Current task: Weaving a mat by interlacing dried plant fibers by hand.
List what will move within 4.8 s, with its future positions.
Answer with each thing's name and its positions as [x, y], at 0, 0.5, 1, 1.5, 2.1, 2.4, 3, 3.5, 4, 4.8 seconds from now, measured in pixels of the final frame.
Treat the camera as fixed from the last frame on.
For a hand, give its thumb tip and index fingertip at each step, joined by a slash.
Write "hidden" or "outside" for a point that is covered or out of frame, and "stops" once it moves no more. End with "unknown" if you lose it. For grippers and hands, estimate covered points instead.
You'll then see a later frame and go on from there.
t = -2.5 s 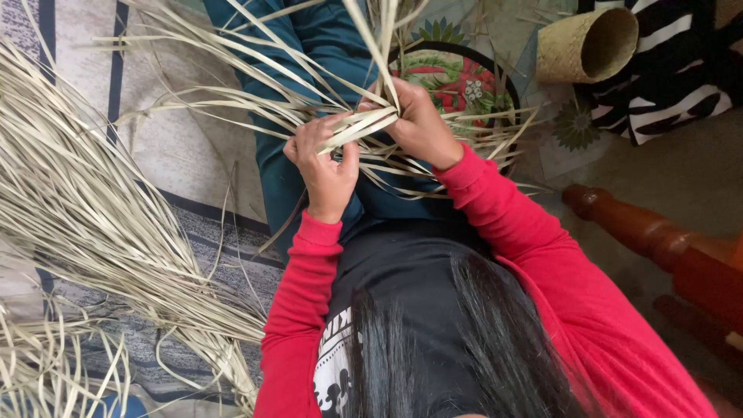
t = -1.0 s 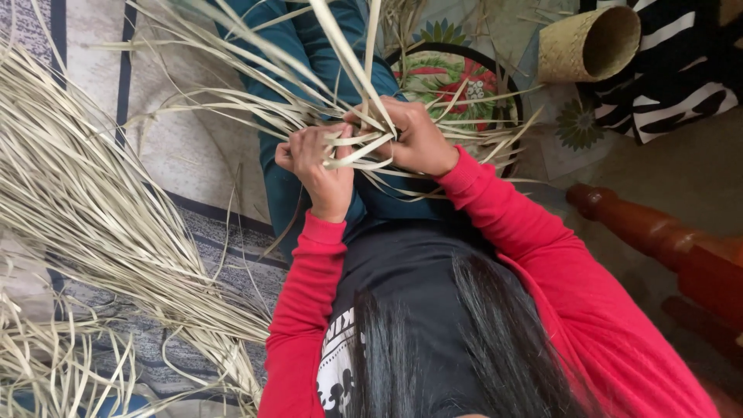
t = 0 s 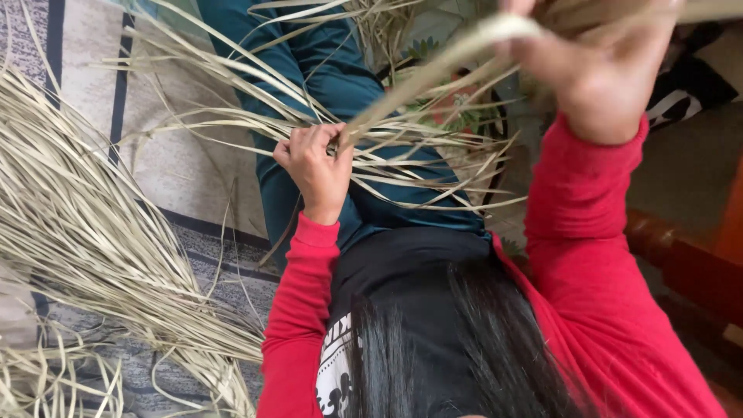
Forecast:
partly woven mat of dried fiber strips: [348, 145] [351, 144] [335, 150] [342, 157] [336, 164] [332, 165] [326, 144] [314, 146] [304, 142] [323, 135]
left hand: [347, 133]/[345, 133] [350, 134]/[346, 136] [121, 89]/[140, 81] [335, 125]/[352, 115] [135, 73]/[116, 82] [99, 139]/[78, 110] [324, 171]/[317, 166] [326, 172]/[321, 174] [323, 161]/[320, 161] [315, 154]/[318, 153]
right hand: [497, 39]/outside [371, 190]/[371, 169] [367, 179]/[370, 122] [366, 191]/[370, 126] [366, 186]/[370, 130] [365, 209]/[374, 122] [329, 174]/[319, 169] [312, 154]/[330, 163] [296, 151]/[305, 145] [338, 183]/[347, 180]

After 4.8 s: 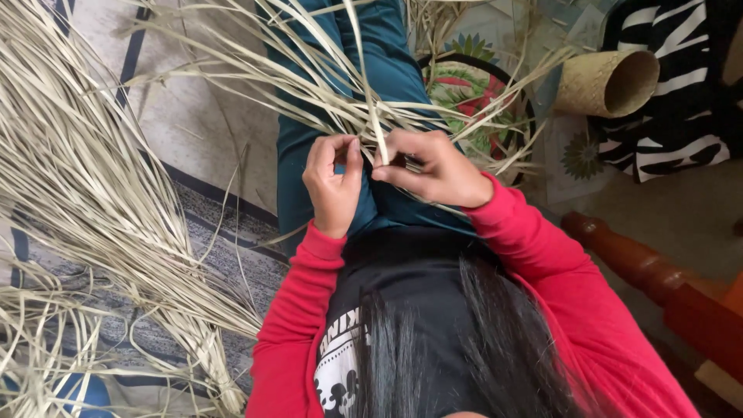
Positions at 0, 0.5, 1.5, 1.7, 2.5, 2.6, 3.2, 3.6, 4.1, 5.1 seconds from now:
partly woven mat of dried fiber strips: [369, 121] [368, 121] [366, 120] [363, 123] [377, 111] [371, 113] [376, 123] [383, 128] [366, 139] [370, 139]
left hand: [355, 140]/[358, 139] [354, 136]/[354, 141] [346, 133]/[346, 145] [341, 132]/[348, 141] [358, 121]/[356, 123] [348, 122]/[351, 123] [362, 130]/[359, 145] [366, 131]/[363, 143] [226, 59]/[191, 59] [342, 50]/[349, 8]
right hand: [378, 173]/[388, 171] [373, 147]/[382, 145] [381, 173]/[380, 169] [437, 178]/[435, 167] [380, 169]/[381, 132] [375, 141]/[396, 88] [372, 146]/[387, 144] [387, 173]/[400, 166] [404, 189]/[407, 171] [368, 26]/[374, 28]

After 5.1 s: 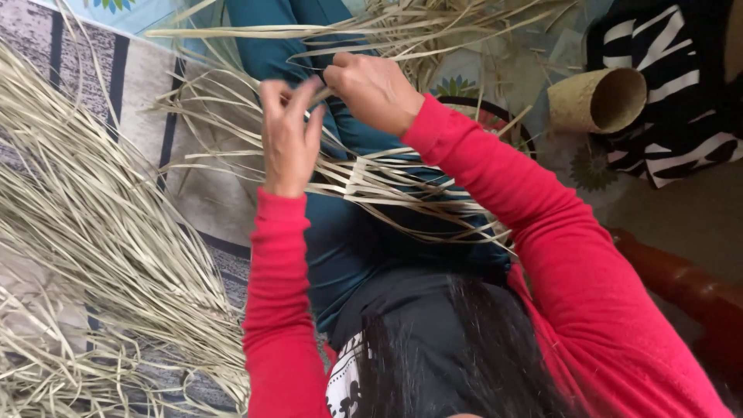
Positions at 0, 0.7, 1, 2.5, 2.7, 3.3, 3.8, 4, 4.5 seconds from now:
partly woven mat of dried fiber strips: [355, 178] [354, 167] [346, 170] [344, 164] [348, 161] [351, 159] [347, 161] stops
left hand: [319, 111]/[316, 81] [340, 188]/[330, 198] [329, 182]/[330, 196] [339, 177]/[342, 177] [342, 177]/[344, 173] [342, 176]/[345, 175] [347, 173]/[348, 179] [350, 176]/[349, 173] [343, 173]/[347, 172]
right hand: [338, 88]/[343, 89] [379, 127]/[375, 128] [354, 147]/[352, 147] [349, 183]/[359, 182] [360, 185]/[356, 183] [354, 175]/[368, 174] [340, 169]/[342, 175] [328, 156]/[326, 149] [328, 168]/[327, 166]

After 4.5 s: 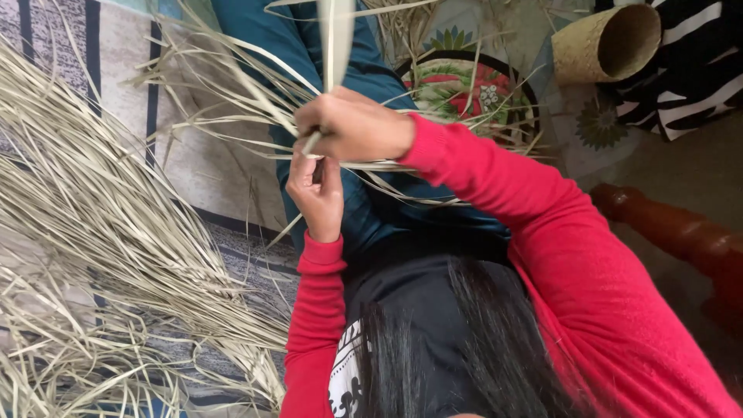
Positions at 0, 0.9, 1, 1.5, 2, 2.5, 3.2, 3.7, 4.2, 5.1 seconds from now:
partly woven mat of dried fiber strips: [331, 145] [346, 144] [345, 144] [333, 135] [330, 138] [353, 140] [340, 142] [331, 144] [331, 140] [352, 145]
left hand: [331, 152]/[334, 151] [332, 153]/[336, 155] [334, 152]/[338, 153] [342, 147]/[339, 140] [345, 147]/[347, 142] [342, 151]/[346, 141] [345, 151]/[336, 160] [351, 148]/[347, 150] [345, 150]/[343, 145] [348, 150]/[346, 157]
right hand: [311, 149]/[311, 146] [355, 159]/[367, 150] [348, 158]/[364, 152] [317, 158]/[322, 152] [328, 148]/[330, 138] [354, 162]/[364, 150] [353, 152]/[351, 146] [335, 127]/[345, 122] [328, 147]/[330, 138] [367, 145]/[369, 135]

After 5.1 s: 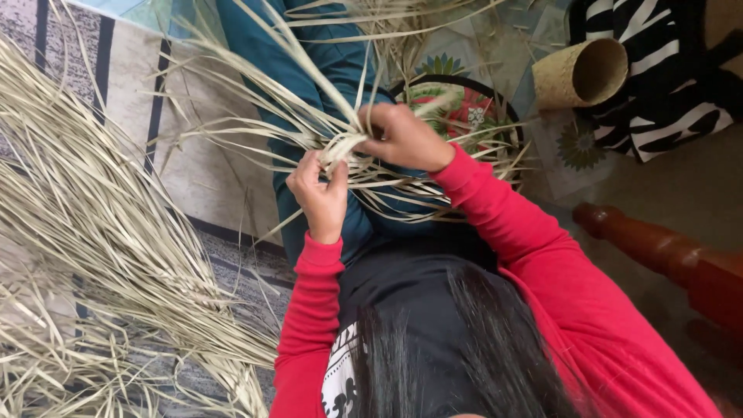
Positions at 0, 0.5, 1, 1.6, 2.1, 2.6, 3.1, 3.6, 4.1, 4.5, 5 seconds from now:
partly woven mat of dried fiber strips: [345, 149] [346, 148] [350, 148] [350, 154] [356, 147] [350, 144] [354, 151] [344, 168] [328, 180] [323, 161] [329, 157]
left hand: [341, 153]/[339, 160] [340, 152]/[339, 149] [345, 151]/[339, 145] [343, 150]/[348, 147] [349, 145]/[348, 146] [353, 135]/[345, 149] [348, 138]/[341, 130] [216, 149]/[224, 143] [319, 201]/[317, 191] [318, 190]/[322, 192] [333, 183]/[334, 177]
right hand: [359, 148]/[361, 138] [357, 158]/[369, 151] [354, 154]/[368, 148] [358, 134]/[365, 134] [392, 122]/[381, 106] [397, 109]/[405, 41] [371, 169]/[380, 152] [379, 193]/[386, 165] [361, 177]/[357, 175] [339, 201]/[353, 191] [336, 191]/[350, 191]

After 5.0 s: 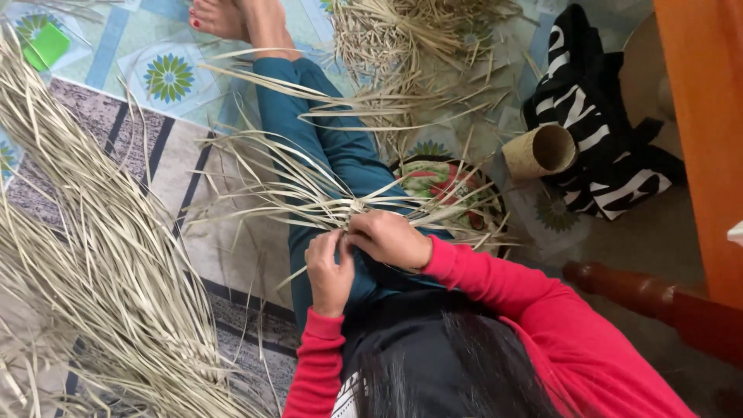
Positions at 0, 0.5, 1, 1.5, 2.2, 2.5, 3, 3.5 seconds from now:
left hand: [346, 236]/[347, 231] [349, 229]/[340, 235] [348, 235]/[351, 235] [332, 231]/[335, 230] [344, 222]/[340, 222] [345, 230]/[344, 234] [316, 240]/[314, 236] [254, 214]/[264, 209]
right hand: [350, 238]/[360, 239] [355, 267]/[348, 264] [355, 254]/[353, 253] [435, 195]/[426, 186] [354, 250]/[347, 235] [353, 247]/[357, 189] [353, 244]/[354, 194] [350, 239]/[346, 194]

